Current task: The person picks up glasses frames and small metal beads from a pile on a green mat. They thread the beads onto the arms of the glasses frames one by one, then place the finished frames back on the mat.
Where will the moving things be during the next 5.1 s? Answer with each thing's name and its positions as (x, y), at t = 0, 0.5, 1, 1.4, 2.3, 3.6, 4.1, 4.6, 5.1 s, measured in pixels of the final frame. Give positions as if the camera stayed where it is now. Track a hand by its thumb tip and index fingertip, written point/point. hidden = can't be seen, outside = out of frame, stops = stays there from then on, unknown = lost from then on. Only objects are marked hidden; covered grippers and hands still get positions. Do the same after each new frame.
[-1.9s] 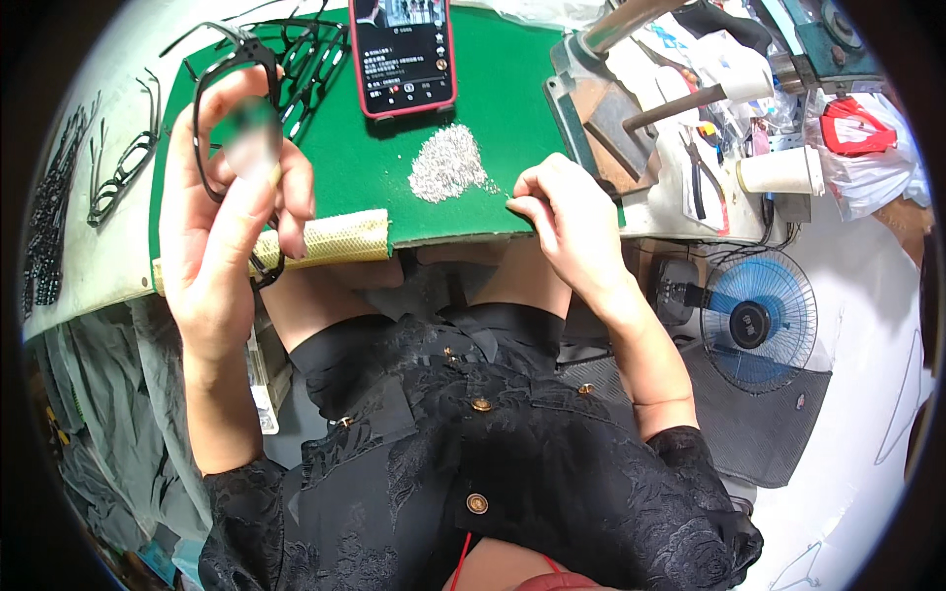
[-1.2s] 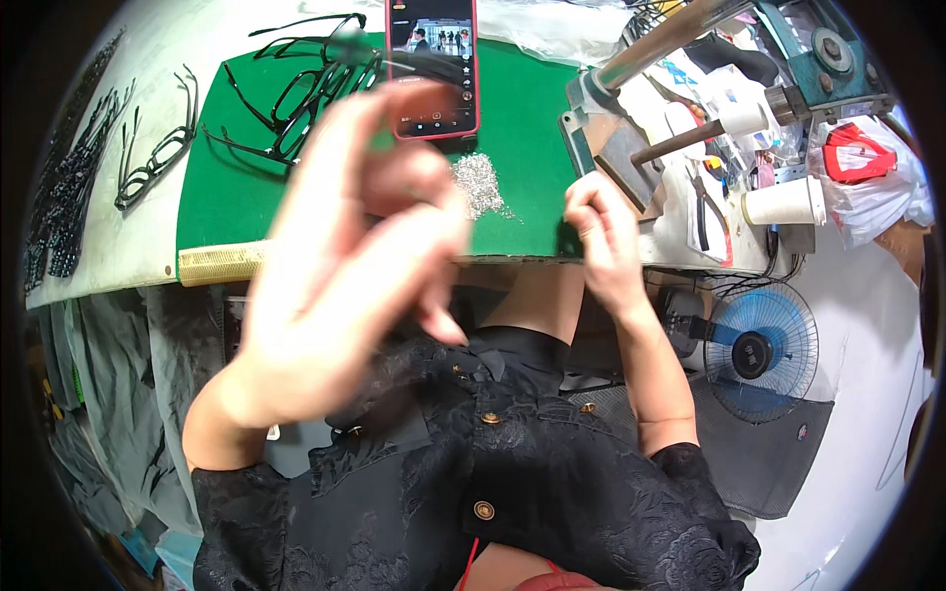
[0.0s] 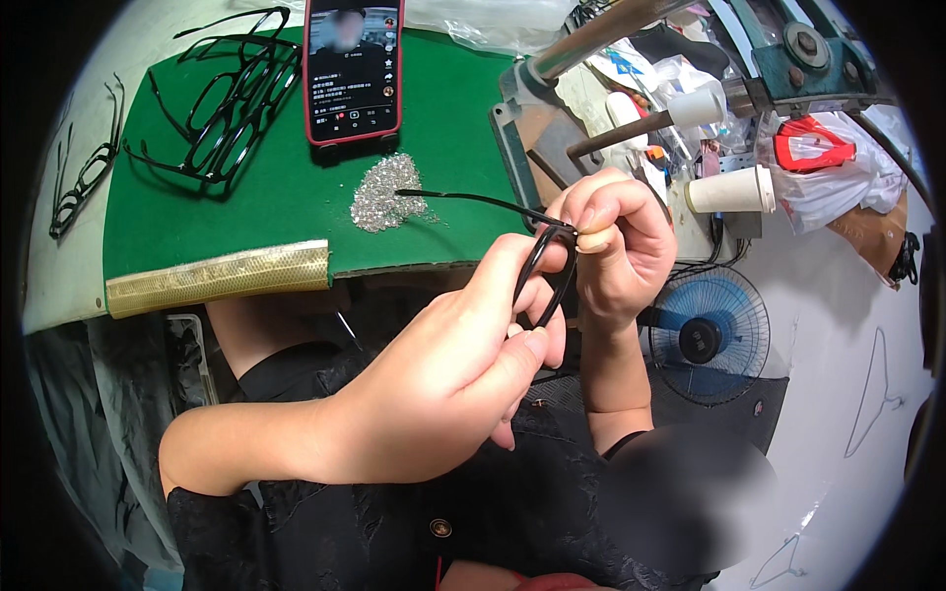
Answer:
left hand: (542, 338)/(555, 258) (539, 334)/(550, 254) (551, 335)/(566, 270) (540, 331)/(555, 257) (550, 312)/(569, 252) (548, 322)/(564, 258) (549, 324)/(566, 254) (542, 319)/(559, 240) (552, 321)/(565, 244)
right hand: (585, 222)/(577, 222) (581, 226)/(574, 221) (601, 229)/(584, 225) (584, 220)/(578, 219) (617, 231)/(591, 213) (587, 225)/(588, 221) (598, 227)/(592, 221) (581, 218)/(593, 213) (601, 215)/(598, 200)

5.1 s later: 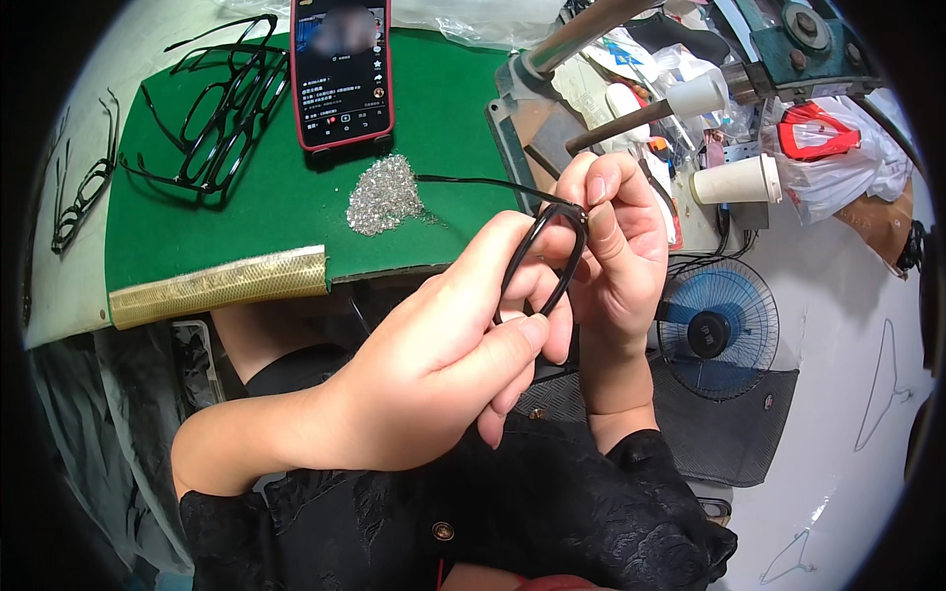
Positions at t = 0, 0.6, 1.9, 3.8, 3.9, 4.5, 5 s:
black glasses frame: (517, 266) (494, 289) (666, 151) (678, 132) (683, 115) (566, 179) (145, 220)
left hand: (549, 325)/(563, 243) (548, 307)/(562, 224) (705, 114)/(684, 86) (715, 124)/(701, 103) (710, 130)/(699, 109) (524, 209)/(561, 171) (130, 301)/(144, 223)
right hand: (599, 211)/(596, 195) (626, 317)/(573, 168) (664, 185)/(654, 169) unknown

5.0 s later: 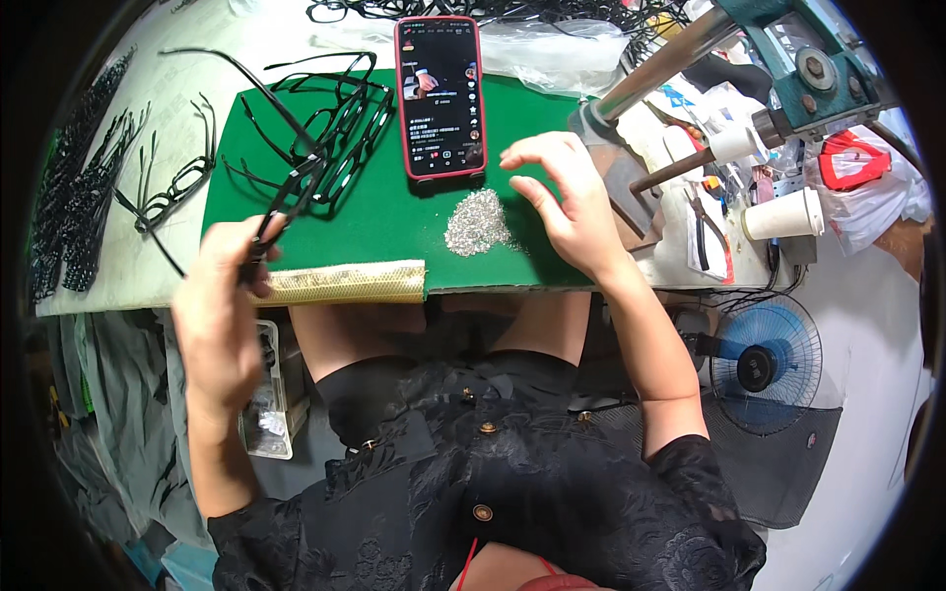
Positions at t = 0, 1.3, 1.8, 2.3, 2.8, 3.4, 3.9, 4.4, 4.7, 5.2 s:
black glasses frame: (269, 219) (209, 224) (299, 250) (368, 209) (380, 189) (367, 161) (298, 85) (584, 305) (600, 310) (610, 307)
left hand: (244, 285)/(270, 221) (197, 235)/(232, 196) (324, 243)/(298, 152) (380, 205)/(391, 145) (383, 188)/(396, 135) (388, 184)/(433, 133) (330, 91)/(333, 26) (600, 353)/(607, 270) (613, 350)/(623, 291) (617, 353)/(625, 304)
right hand: (514, 183)/(510, 166) (537, 280)/(529, 250) (547, 250)/(544, 243) (542, 257)/(540, 250) (530, 258)/(539, 251) (533, 258)/(546, 252) (534, 256)/(545, 251) (634, 241)/(625, 240) (649, 263)/(641, 256) (652, 260)/(647, 252)

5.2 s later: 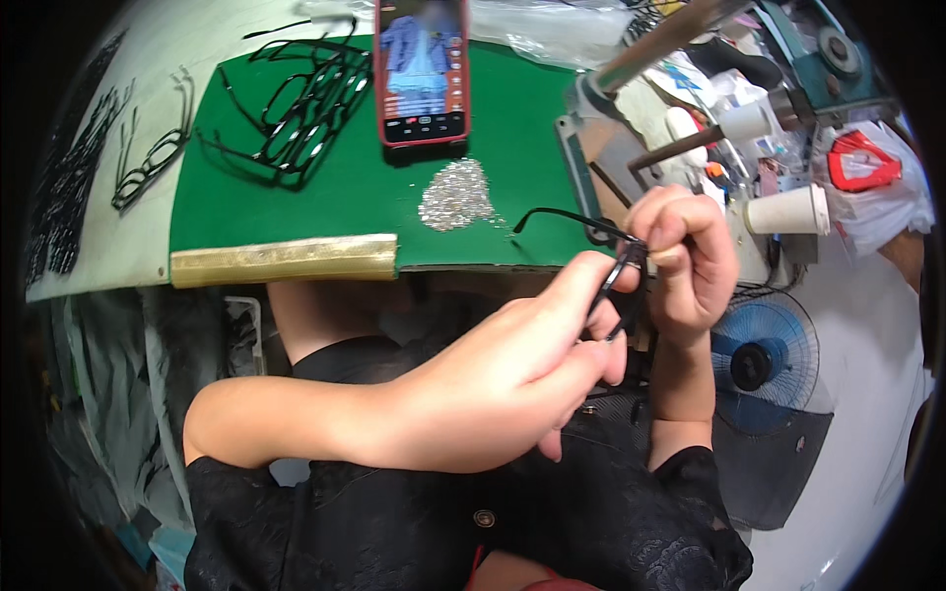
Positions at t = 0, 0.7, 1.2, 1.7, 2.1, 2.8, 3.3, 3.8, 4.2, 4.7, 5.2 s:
black glasses frame: (606, 295) (594, 302) (599, 299) (609, 296) (605, 306) (599, 304) (580, 316) (577, 317) (586, 308) (590, 311) (596, 307)
left hand: (610, 350)/(623, 292) (598, 358)/(623, 293) (600, 358)/(622, 295) (606, 354)/(627, 291) (619, 363)/(640, 297) (629, 350)/(644, 287) (630, 337)/(642, 274) (627, 335)/(641, 271) (631, 331)/(649, 280) (634, 334)/(655, 295) (637, 331)/(657, 288)
right hand: (658, 244)/(652, 235) (629, 256)/(641, 245) (643, 249)/(641, 245) (647, 244)/(642, 238) (684, 256)/(657, 245) (676, 250)/(671, 235) (640, 355)/(657, 216) (643, 353)/(660, 214) (654, 355)/(668, 212) (651, 350)/(668, 217) (663, 311)/(669, 211)

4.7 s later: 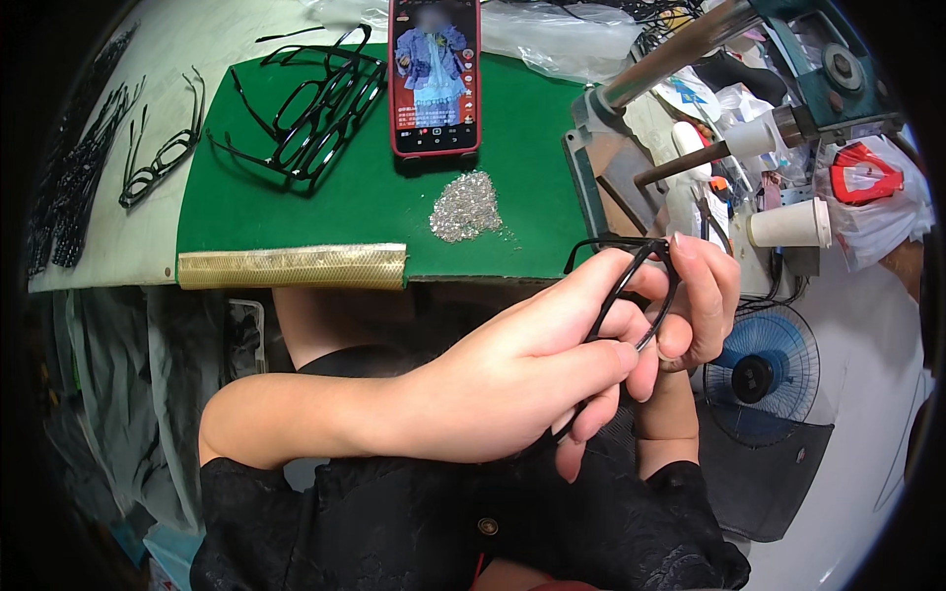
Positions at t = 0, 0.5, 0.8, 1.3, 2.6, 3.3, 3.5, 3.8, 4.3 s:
black glasses frame: (597, 325) (604, 321) (605, 320) (603, 311) (472, 268) (453, 255) (495, 274) (538, 282) (589, 298)
left hand: (640, 347)/(660, 310) (643, 345)/(663, 303) (646, 344)/(664, 305) (636, 336)/(654, 296) (554, 273)/(556, 196) (520, 259)/(541, 184) (546, 281)/(572, 210) (586, 297)/(606, 235) (623, 323)/(640, 273)
right hand: (656, 364)/(674, 233) (668, 325)/(675, 228) (699, 304)/(680, 223) (673, 242)/(673, 230) (559, 223)/(555, 221) (512, 258)/(522, 243) (519, 275)/(518, 256) (547, 235)/(549, 221) (676, 228)/(665, 224)

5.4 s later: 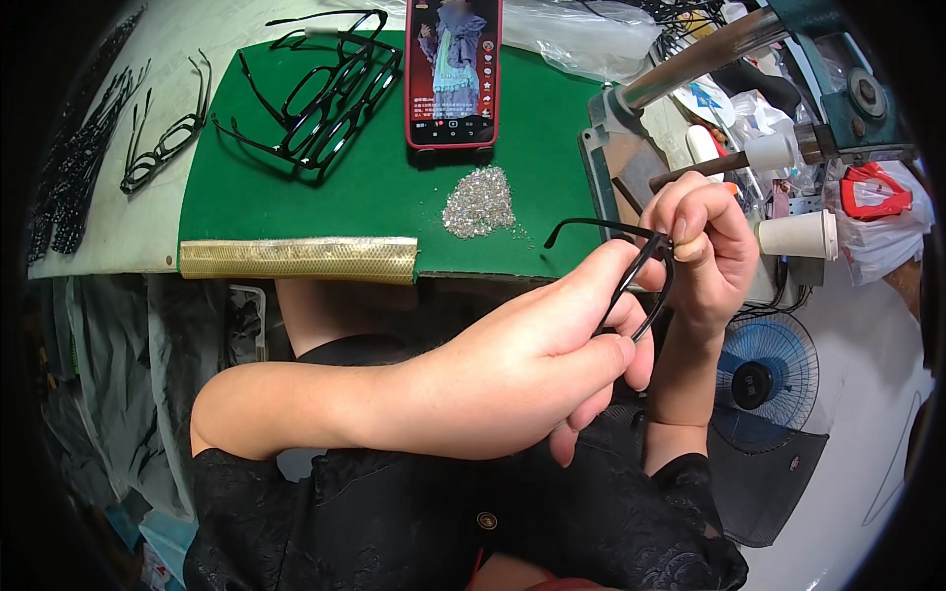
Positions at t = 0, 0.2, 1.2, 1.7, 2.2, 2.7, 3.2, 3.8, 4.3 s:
black glasses frame: (613, 307) (612, 313) (595, 327) (608, 315) (616, 312) (592, 309) (589, 311) (605, 306) (720, 205)
left hand: (632, 343)/(644, 305) (632, 348)/(644, 311) (635, 364)/(651, 298) (643, 356)/(659, 291) (647, 344)/(663, 300) (645, 337)/(656, 268) (641, 338)/(653, 269) (658, 329)/(666, 268) (758, 205)/(746, 174)
right hand: (678, 234)/(676, 232) (674, 240)/(673, 239) (667, 245)/(669, 242) (668, 243)/(675, 238) (718, 291)/(700, 223) (652, 360)/(678, 217) (653, 354)/(672, 220) (716, 298)/(679, 208) (726, 243)/(724, 211)

